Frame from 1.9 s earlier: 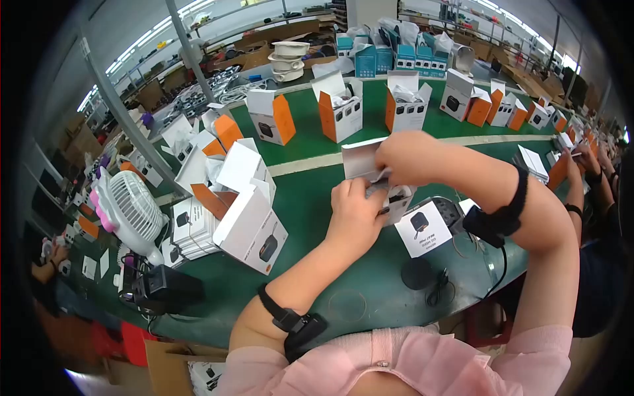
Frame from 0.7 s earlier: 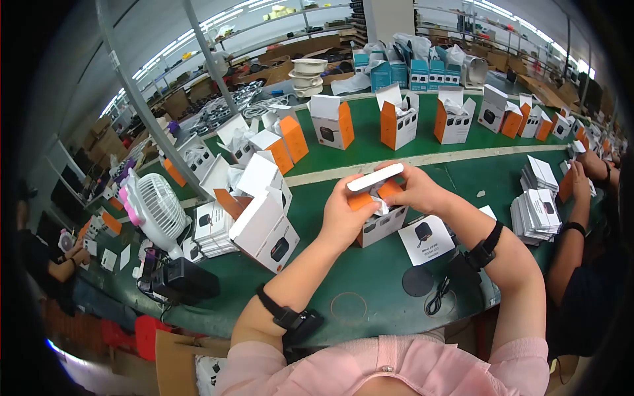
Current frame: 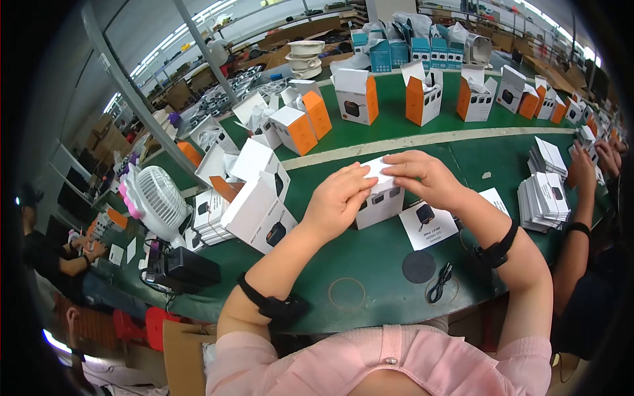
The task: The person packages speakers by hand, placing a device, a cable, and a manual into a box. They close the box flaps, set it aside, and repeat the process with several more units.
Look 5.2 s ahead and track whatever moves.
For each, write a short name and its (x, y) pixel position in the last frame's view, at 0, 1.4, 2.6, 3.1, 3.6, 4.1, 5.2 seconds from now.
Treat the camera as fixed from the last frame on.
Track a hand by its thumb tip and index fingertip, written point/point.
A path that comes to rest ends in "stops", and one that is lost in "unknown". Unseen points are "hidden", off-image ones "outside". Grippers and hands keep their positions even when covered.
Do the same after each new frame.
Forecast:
white and orange speaker box: (379, 196) (369, 163) (383, 115) stops
white and orange speaker box: (312, 111) (369, 91) (379, 209) (373, 211) (372, 211) (361, 211) (361, 211)
white user manual: (492, 203) hidden (490, 211) (491, 207) (488, 200) (486, 156) (348, 172)
left hand: (363, 192)/(374, 179) (371, 193)/(357, 171) (354, 178)/(356, 173) (350, 182)/(352, 177) (342, 183)/(344, 174) (340, 171)/(337, 160) (339, 155)/(354, 154)
right hand: (398, 183)/(384, 172) (379, 100)/(376, 99) (485, 205)/(491, 178) (485, 211)/(491, 188) (492, 194)/(493, 191) (494, 155)/(496, 152) (356, 170)/(361, 153)

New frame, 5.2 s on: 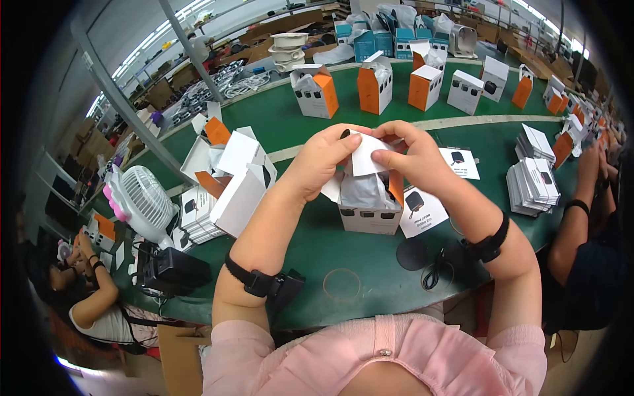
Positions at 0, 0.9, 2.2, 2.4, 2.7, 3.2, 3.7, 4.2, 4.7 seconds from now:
white and orange speaker box: (369, 201) (369, 205) (367, 203) (366, 203) (367, 211) (362, 202) (353, 201) (364, 208) (356, 205)
white user manual: (369, 153) (358, 165) (356, 192) (364, 188) (345, 166) (351, 196) (355, 202) (359, 208) hidden
left hand: (358, 135)/(371, 135) (369, 220)/(368, 187) (362, 240)/(363, 207) (361, 245)/(362, 211) (361, 233)/(362, 222) (361, 234)/(360, 219) (362, 241)/(358, 217) stops
right hand: (376, 151)/(378, 134) (386, 178)/(385, 176) (385, 193)/(379, 189) (381, 185)/(382, 182) (358, 164)/(359, 155) (373, 200)/(373, 191) (366, 209)/(363, 202) (380, 213)/(382, 205) (378, 209)/(378, 201)

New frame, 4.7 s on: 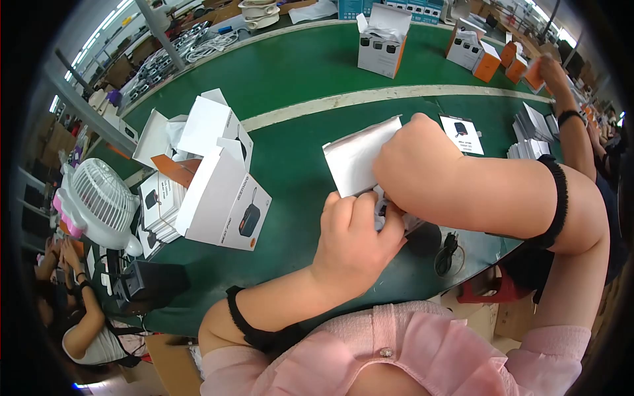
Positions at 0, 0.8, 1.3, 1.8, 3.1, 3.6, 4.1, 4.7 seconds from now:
white and orange speaker box: (374, 186) (391, 195) (387, 203) (390, 199) (402, 230) (398, 249) (394, 242) (439, 182)
left hand: (393, 239)/(396, 206) (387, 250)/(388, 210) (390, 257)/(395, 225) (387, 252)/(394, 216) (374, 222)/(339, 181) (356, 223)/(368, 200) (362, 244)/(378, 225) (394, 179)/(372, 142)
right hand: (412, 195)/(412, 185) (439, 193)/(438, 188) (416, 219)/(405, 210) (417, 203)/(416, 200) (392, 218)/(387, 163) (430, 255)/(405, 226) (408, 236)/(390, 224) (462, 147)/(463, 112)

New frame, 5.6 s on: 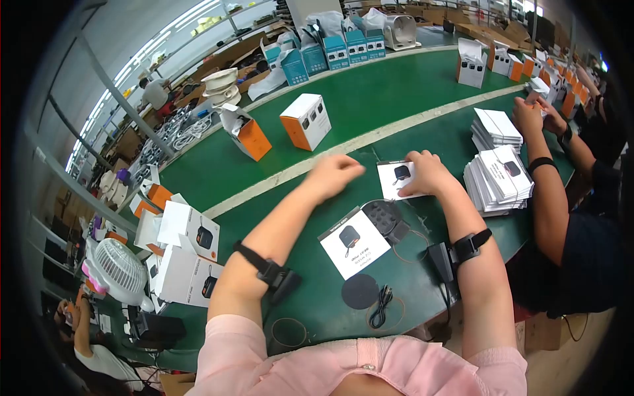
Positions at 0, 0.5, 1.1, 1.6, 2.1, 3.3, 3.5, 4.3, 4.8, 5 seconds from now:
white and orange speaker box: (248, 135) (248, 135) (286, 114) (269, 132) (227, 273) (238, 269) (236, 269) (222, 294) (238, 280) (241, 275)
white user manual: (399, 180) (399, 173) (395, 157) (384, 174) (267, 236) hidden hidden hidden hidden hidden
left hand: (358, 172)/(353, 167) (389, 185)/(383, 157) (282, 124)/(270, 111) (295, 140)/(299, 132) (283, 266)/(261, 231) (291, 275)/(272, 244) (287, 279)/(266, 250) (253, 279)/(253, 259) (251, 266)/(253, 245) (254, 272)/(253, 248)
right hand: (402, 195)/(411, 167) (402, 182)/(412, 170) (406, 149)/(405, 146) (398, 166)/(397, 161) (294, 220)/(284, 215) (300, 235)/(296, 229) (302, 240)/(298, 235) (288, 266)/(257, 257) (288, 260)/(262, 250) (295, 263)/(267, 253)

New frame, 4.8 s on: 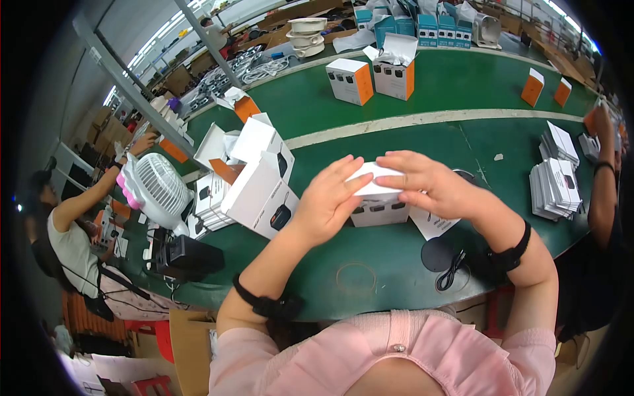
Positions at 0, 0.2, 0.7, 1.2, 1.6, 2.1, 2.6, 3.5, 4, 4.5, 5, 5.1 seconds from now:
white and orange speaker box: (377, 198) (378, 197) (381, 197) (382, 144) (376, 88) (527, 87) stops
white and orange speaker box: (243, 107) (243, 107) (243, 107) (243, 107) (243, 107) (243, 107) (243, 107) (243, 107) (406, 67) (407, 90) (395, 214) (394, 220)
white user manual: (433, 221) (433, 221) (433, 221) (433, 221) (435, 214) (456, 167) (457, 163) (450, 163) (465, 147) (483, 136) (470, 181) (452, 191)
left hand: (355, 197)/(368, 174) (356, 204)/(367, 177) (357, 216)/(372, 196) (387, 148)/(361, 117) (374, 94)/(356, 73) (448, 153)/(451, 144) (447, 169)/(451, 152) (443, 156)/(446, 137) (416, 77)/(403, 61) (396, 83)/(397, 87) (360, 230)/(378, 224) (348, 242)/(367, 233)
right hand: (401, 197)/(379, 181) (405, 202)/(380, 186) (408, 201)/(385, 184) (448, 198)/(448, 159) (439, 205)/(440, 187) (476, 156)/(476, 140) (473, 165)/(470, 149) (488, 171)/(461, 131) (481, 153)/(476, 148) (489, 146)/(480, 140) (480, 185)/(472, 191) (463, 196)/(456, 199)

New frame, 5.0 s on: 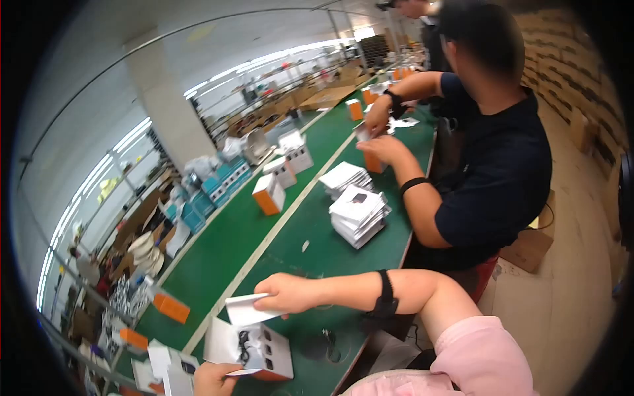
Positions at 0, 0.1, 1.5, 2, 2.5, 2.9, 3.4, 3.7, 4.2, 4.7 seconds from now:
white and orange speaker box: (255, 351) (264, 351) (283, 321) (268, 322) (266, 305) (264, 303) (281, 310) (286, 325) (274, 356) (276, 359)
white user manual: (252, 309) (250, 322) (228, 333) hidden hidden hidden hidden hidden hidden hidden
left hand: (231, 376)/(237, 366) (239, 385)/(243, 374) (261, 362)/(247, 355) (258, 359)/(250, 358) (264, 355)/(254, 355) (264, 358)/(254, 356) (231, 357)/(217, 350) (233, 354)/(216, 342) (251, 369)/(244, 355) (240, 364)/(238, 351)
right hand: (256, 307)/(262, 310) (253, 320)/(259, 322) (238, 319)/(234, 314) (249, 339)/(252, 339) (246, 338)/(246, 336) (244, 343)/(246, 339) (265, 300)/(259, 299) (245, 332)/(231, 323) (265, 347)/(238, 345) (255, 347)/(236, 344)

